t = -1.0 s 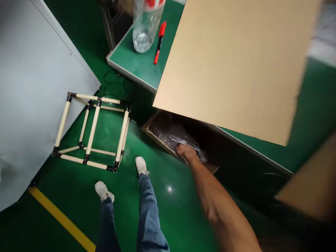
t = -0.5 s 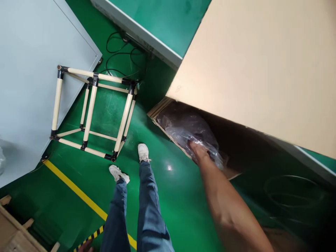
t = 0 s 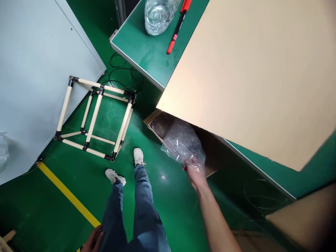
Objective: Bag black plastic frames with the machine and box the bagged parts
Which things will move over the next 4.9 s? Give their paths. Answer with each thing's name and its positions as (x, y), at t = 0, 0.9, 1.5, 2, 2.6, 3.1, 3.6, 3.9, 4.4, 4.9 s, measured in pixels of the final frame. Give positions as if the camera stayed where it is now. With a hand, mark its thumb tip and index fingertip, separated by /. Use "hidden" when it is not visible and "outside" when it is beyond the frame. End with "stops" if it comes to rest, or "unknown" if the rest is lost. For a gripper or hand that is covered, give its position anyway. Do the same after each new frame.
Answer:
clear plastic bag: (184, 146) outside outside hidden hidden hidden hidden hidden hidden outside
left hand: (113, 208)/(110, 207) outside outside outside unknown
right hand: (183, 157)/(183, 154) outside unknown

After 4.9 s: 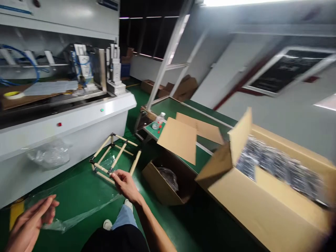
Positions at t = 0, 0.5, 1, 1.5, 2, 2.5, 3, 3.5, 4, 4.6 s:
clear plastic bag: (76, 196) (71, 169) (47, 128) (30, 117) (24, 113) (26, 115) (28, 115) (28, 118) (24, 117) (29, 122)
left hand: (54, 197)/(54, 195) (38, 173)/(44, 175) (17, 125)/(21, 135) outside/(4, 123) outside outside outside/(2, 118) (2, 115)/outside outside (16, 125)/(15, 119)
right hand: (113, 171)/(113, 180) (91, 148)/(95, 156) (63, 113)/(70, 121) (45, 104)/(52, 113) (38, 102)/(47, 110) (45, 106)/(50, 111) (48, 106)/(52, 110) (34, 121)/(34, 113) (37, 122)/(35, 113) (36, 126)/(39, 112)

